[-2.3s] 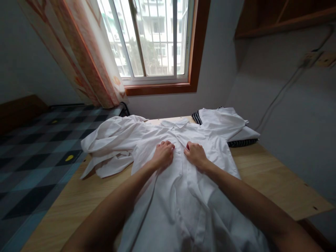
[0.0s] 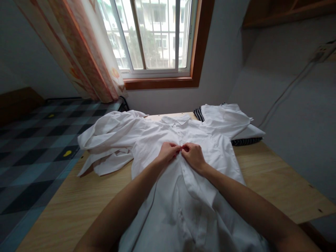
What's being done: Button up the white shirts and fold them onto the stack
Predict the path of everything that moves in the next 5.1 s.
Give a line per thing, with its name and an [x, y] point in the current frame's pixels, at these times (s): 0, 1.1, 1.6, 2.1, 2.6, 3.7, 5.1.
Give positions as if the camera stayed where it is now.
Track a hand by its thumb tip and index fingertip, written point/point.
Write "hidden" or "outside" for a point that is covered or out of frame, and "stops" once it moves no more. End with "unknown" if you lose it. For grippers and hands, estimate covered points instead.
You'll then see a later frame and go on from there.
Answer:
white long-sleeved button-up shirt: [183, 169] [184, 169] [182, 169] [180, 164] [175, 154] [181, 159] [181, 163]
left hand: [181, 148]/[180, 152] [181, 149]/[179, 146] [155, 129]/[152, 123] [130, 125]/[127, 127] [118, 111]/[114, 114] [179, 179]/[170, 185] [166, 166]/[169, 164]
right hand: [183, 149]/[181, 150] [183, 146]/[184, 150] [212, 128]/[216, 117] [210, 124]/[216, 117] [222, 105]/[223, 106] [191, 177]/[199, 177] [191, 178]/[191, 179]

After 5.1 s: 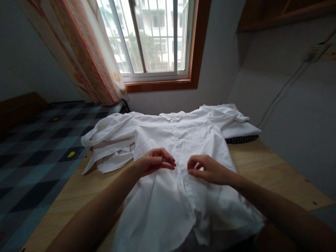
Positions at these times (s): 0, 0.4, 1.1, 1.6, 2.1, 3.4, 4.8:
left hand: [165, 161]/[168, 161] [169, 148]/[168, 145] [179, 158]/[179, 159] [180, 156]/[179, 158] [182, 156]/[180, 156] [180, 156]/[179, 153] [181, 154]/[173, 151]
right hand: [189, 173]/[189, 174] [182, 158]/[183, 156] [186, 158]/[184, 160] [183, 158]/[181, 159] [183, 157]/[181, 159] [180, 156]/[180, 158] [182, 154]/[183, 155]

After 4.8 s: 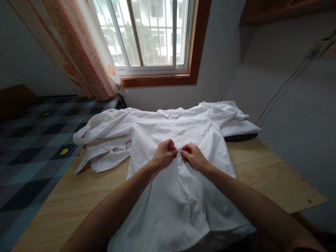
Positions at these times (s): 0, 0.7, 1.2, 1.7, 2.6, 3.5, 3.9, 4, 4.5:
white long-sleeved button-up shirt: [181, 161] [180, 161] [181, 161] [180, 161] [180, 161] [180, 160] [179, 159] [178, 153] [177, 143]
left hand: [178, 153]/[171, 150] [177, 152]/[172, 150] [178, 151]/[174, 150] [176, 152]/[173, 150] [176, 151]/[172, 150] [150, 144]/[142, 138] [137, 143]/[136, 146] [132, 139]/[132, 142] [142, 136]/[141, 133]
right hand: [180, 152]/[181, 153] [179, 153]/[181, 152] [179, 152]/[180, 151] [180, 152]/[182, 151] [181, 152]/[180, 155] [211, 137]/[218, 127] [219, 134]/[219, 130] [223, 129]/[221, 127] [217, 122]/[217, 116]

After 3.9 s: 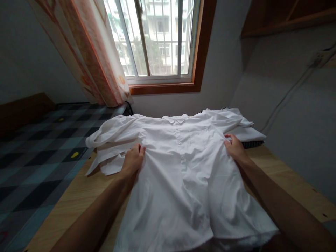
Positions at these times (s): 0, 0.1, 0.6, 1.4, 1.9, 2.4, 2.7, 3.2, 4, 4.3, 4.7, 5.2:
white long-sleeved button-up shirt: [184, 165] [184, 158] [183, 148] stops
left hand: [144, 147]/[143, 151] [140, 143]/[140, 146] [150, 140]/[148, 137] [183, 166]/[179, 169] [183, 168]/[181, 170] [186, 167]/[183, 172] [185, 167]/[184, 173] [184, 166]/[183, 172] [185, 166]/[186, 170] [185, 167]/[185, 171] [183, 165]/[184, 164] [185, 163]/[184, 162]
right hand: [225, 141]/[224, 136] [229, 135]/[226, 133] [222, 128]/[221, 123] [189, 169]/[191, 168] [192, 165]/[193, 169] [191, 168]/[190, 168] [193, 170]/[194, 173] [190, 169]/[188, 172] [188, 167]/[188, 171] [189, 167]/[189, 172] [188, 166]/[188, 171] [188, 164]/[190, 166]

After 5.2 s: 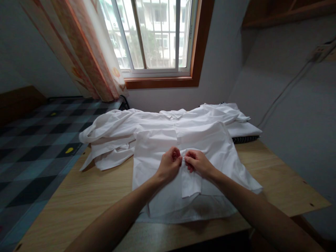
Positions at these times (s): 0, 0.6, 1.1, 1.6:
white long-sleeved button-up shirt: [180, 145] [180, 145] [179, 146] [180, 153]
left hand: [181, 158]/[180, 158] [173, 212]/[177, 182] [135, 212]/[151, 201] [142, 201]/[150, 182]
right hand: [183, 159]/[186, 161] [206, 198]/[197, 175] [248, 190]/[236, 190] unknown

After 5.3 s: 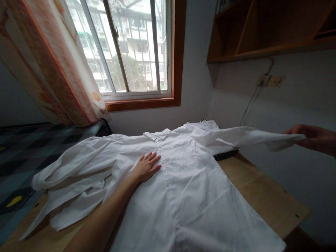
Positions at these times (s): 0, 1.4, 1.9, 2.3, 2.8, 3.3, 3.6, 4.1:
white long-sleeved button-up shirt: [171, 183] [170, 184] [170, 185] [170, 185] [170, 190] [171, 190] [171, 184] [165, 180]

